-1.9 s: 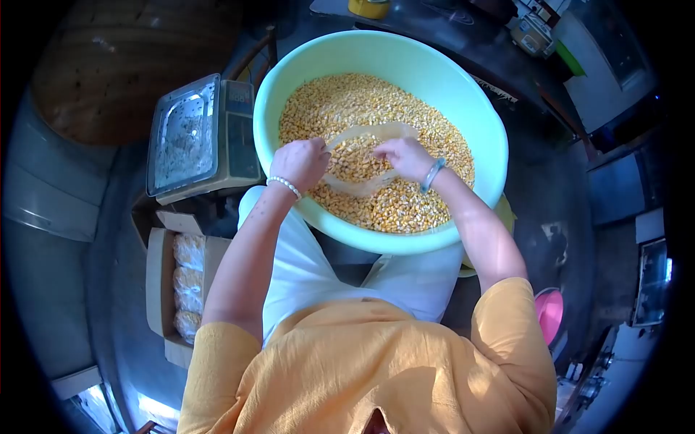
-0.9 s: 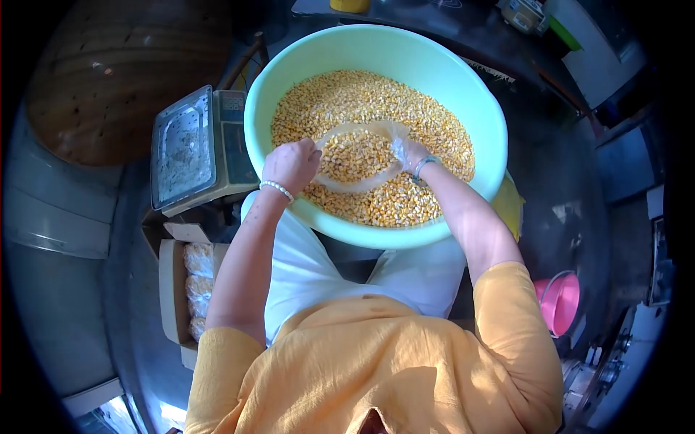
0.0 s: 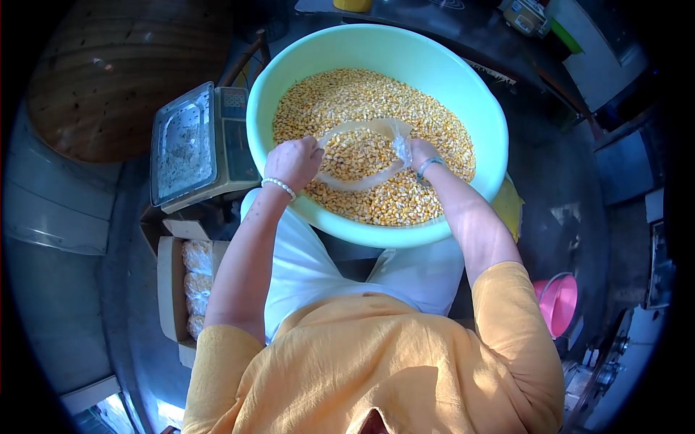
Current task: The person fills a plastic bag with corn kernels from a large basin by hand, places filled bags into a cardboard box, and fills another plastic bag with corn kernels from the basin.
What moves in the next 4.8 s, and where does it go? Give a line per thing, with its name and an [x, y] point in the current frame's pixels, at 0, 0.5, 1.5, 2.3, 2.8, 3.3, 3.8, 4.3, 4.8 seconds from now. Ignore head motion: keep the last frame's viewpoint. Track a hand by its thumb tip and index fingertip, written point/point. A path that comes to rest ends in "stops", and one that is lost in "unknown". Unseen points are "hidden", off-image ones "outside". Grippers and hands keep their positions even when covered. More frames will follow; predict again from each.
left hand: [320, 151]/[309, 155] [318, 149]/[309, 153] [316, 149]/[309, 155] [319, 150]/[308, 154] [317, 148]/[308, 154] [316, 148]/[309, 153] [325, 153]/[309, 157] [318, 157]/[312, 158] [311, 127]/[317, 131]
right hand: [407, 154]/[409, 154] [396, 109]/[402, 122] [407, 115]/[399, 111] [397, 157]/[403, 156] [414, 108]/[414, 119] [338, 129]/[346, 134] [389, 118]/[400, 98] [395, 124]/[392, 124] [396, 126]/[393, 128]

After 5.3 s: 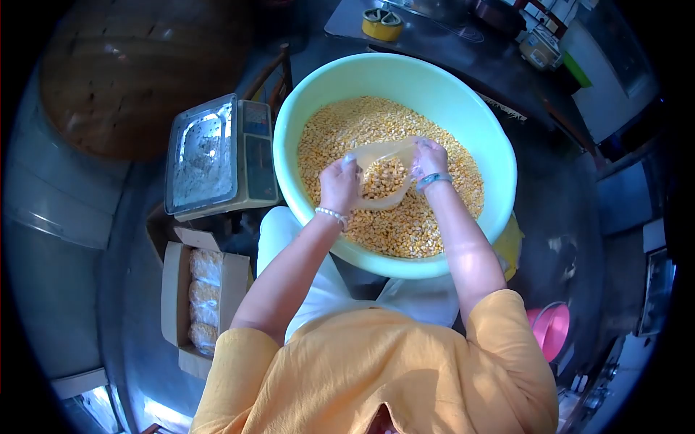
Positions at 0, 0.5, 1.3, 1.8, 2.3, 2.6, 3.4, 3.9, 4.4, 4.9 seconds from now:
clear plastic bag of corn kernels: [384, 175] [327, 127] [199, 144] [199, 150] stops
left hand: [352, 155]/[358, 169] [263, 125]/[276, 131] [165, 165]/[171, 165] [166, 166]/[160, 162] [238, 110]/[215, 101] [357, 188]/[348, 173] [366, 220]/[358, 214] [361, 214]/[356, 211] [375, 197]/[371, 184] [377, 191]/[380, 178]
right hand: [420, 140]/[412, 138] [345, 66]/[339, 72] [185, 101]/[188, 100] [240, 110]/[236, 105] [355, 156]/[347, 154] [373, 199]/[371, 198] [374, 212]/[375, 207] [377, 218]/[376, 214] [388, 193]/[376, 184] [373, 203]/[353, 187]

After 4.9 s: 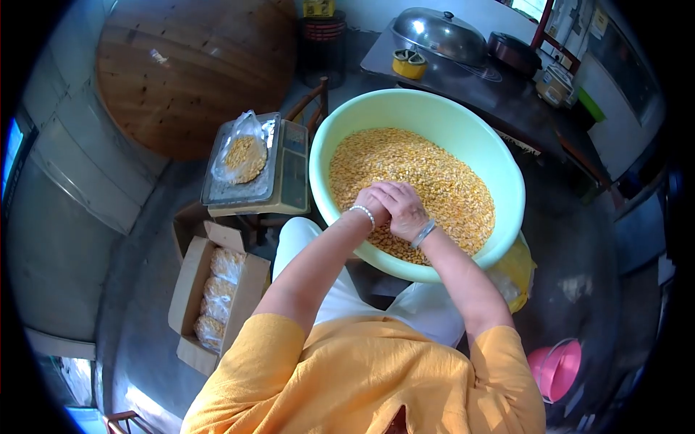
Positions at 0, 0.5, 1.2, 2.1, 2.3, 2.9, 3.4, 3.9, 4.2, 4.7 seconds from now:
left hand: [396, 203]/[399, 193] [398, 212]/[400, 206] [386, 196]/[366, 179] [384, 159]/[369, 148] [403, 189]/[394, 176] [352, 207]/[347, 199] [340, 191]/[341, 185] [239, 136]/[241, 134] [250, 141]/[250, 135] [255, 150]/[249, 140]
right hand: [391, 208]/[375, 190] [402, 201]/[394, 186] [403, 196]/[407, 181] [460, 183]/[463, 182] [422, 195]/[424, 193] [378, 193]/[375, 189] stops

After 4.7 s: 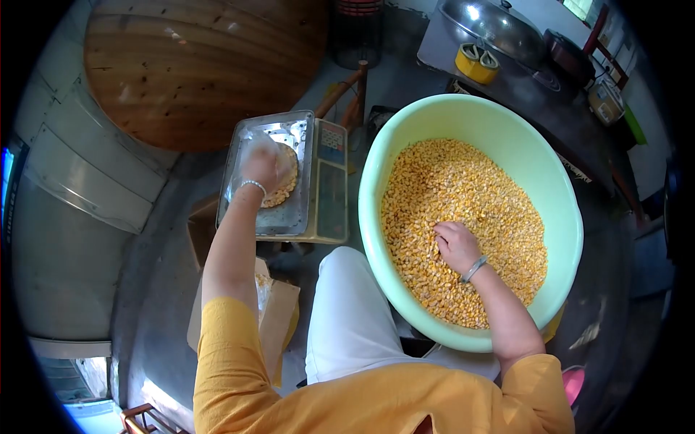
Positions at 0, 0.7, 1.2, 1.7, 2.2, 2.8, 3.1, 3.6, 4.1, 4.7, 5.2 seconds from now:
left hand: [282, 165]/[273, 150] [270, 168]/[269, 160] [262, 152]/[259, 156] [307, 154]/[297, 158] [425, 224]/[421, 223] [436, 232]/[432, 228] [438, 238]/[431, 236] [306, 193]/[296, 184] [242, 198]/[228, 202] [230, 171]/[231, 171] [242, 142]/[251, 155]

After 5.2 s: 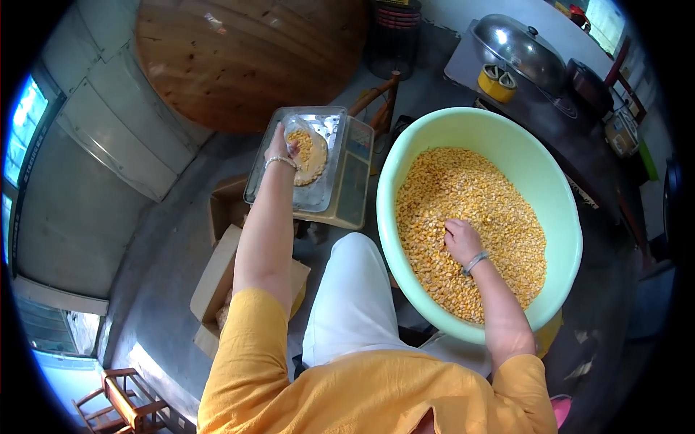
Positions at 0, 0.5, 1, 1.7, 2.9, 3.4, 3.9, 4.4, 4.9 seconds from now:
clear plastic bag of corn kernels: [303, 155] [297, 154] [309, 153] [299, 152] [471, 233] [463, 230] [463, 229] [456, 236] [453, 244]
left hand: [282, 123]/[288, 137] [270, 162]/[269, 165] [289, 108]/[290, 128] [281, 108]/[280, 110] [500, 197]/[501, 194] [476, 184]/[474, 188] [469, 190]/[466, 192] [456, 183]/[456, 186] [495, 218]/[488, 213]
right hand: [448, 232]/[446, 228] [448, 232]/[446, 228] [449, 231]/[446, 231] [449, 233]/[445, 227] [477, 227]/[486, 191] [484, 205]/[475, 205] [493, 202]/[482, 203] [500, 208]/[491, 209] [474, 214]/[468, 224]

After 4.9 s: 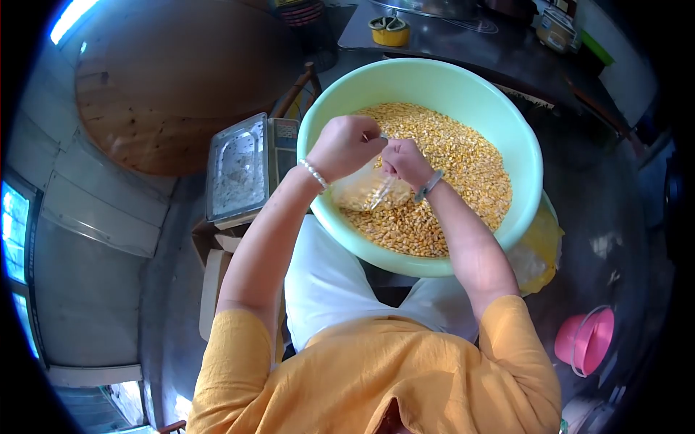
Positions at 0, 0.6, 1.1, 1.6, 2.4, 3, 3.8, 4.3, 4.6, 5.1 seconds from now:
clear plastic bag of corn kernels: [371, 186] [374, 183] [384, 191] [387, 185] [381, 185] [380, 187] [390, 194] [395, 190] [387, 198] [402, 191]
left hand: [380, 141]/[375, 140] [381, 157]/[369, 117] [368, 177]/[372, 170] [364, 155]/[372, 148] [359, 152]/[358, 148] [348, 155]/[348, 151] [384, 176]/[379, 154] [392, 173]/[388, 160] [395, 179]/[395, 177] [394, 193]/[397, 190]
right hand: [378, 150]/[378, 161] [378, 144]/[369, 158] [377, 150]/[376, 171] [378, 158]/[379, 155] [380, 151]/[379, 147] [391, 156]/[391, 159] [379, 158]/[379, 164] [384, 159]/[379, 157] [396, 140]/[390, 141] [417, 158]/[418, 158]

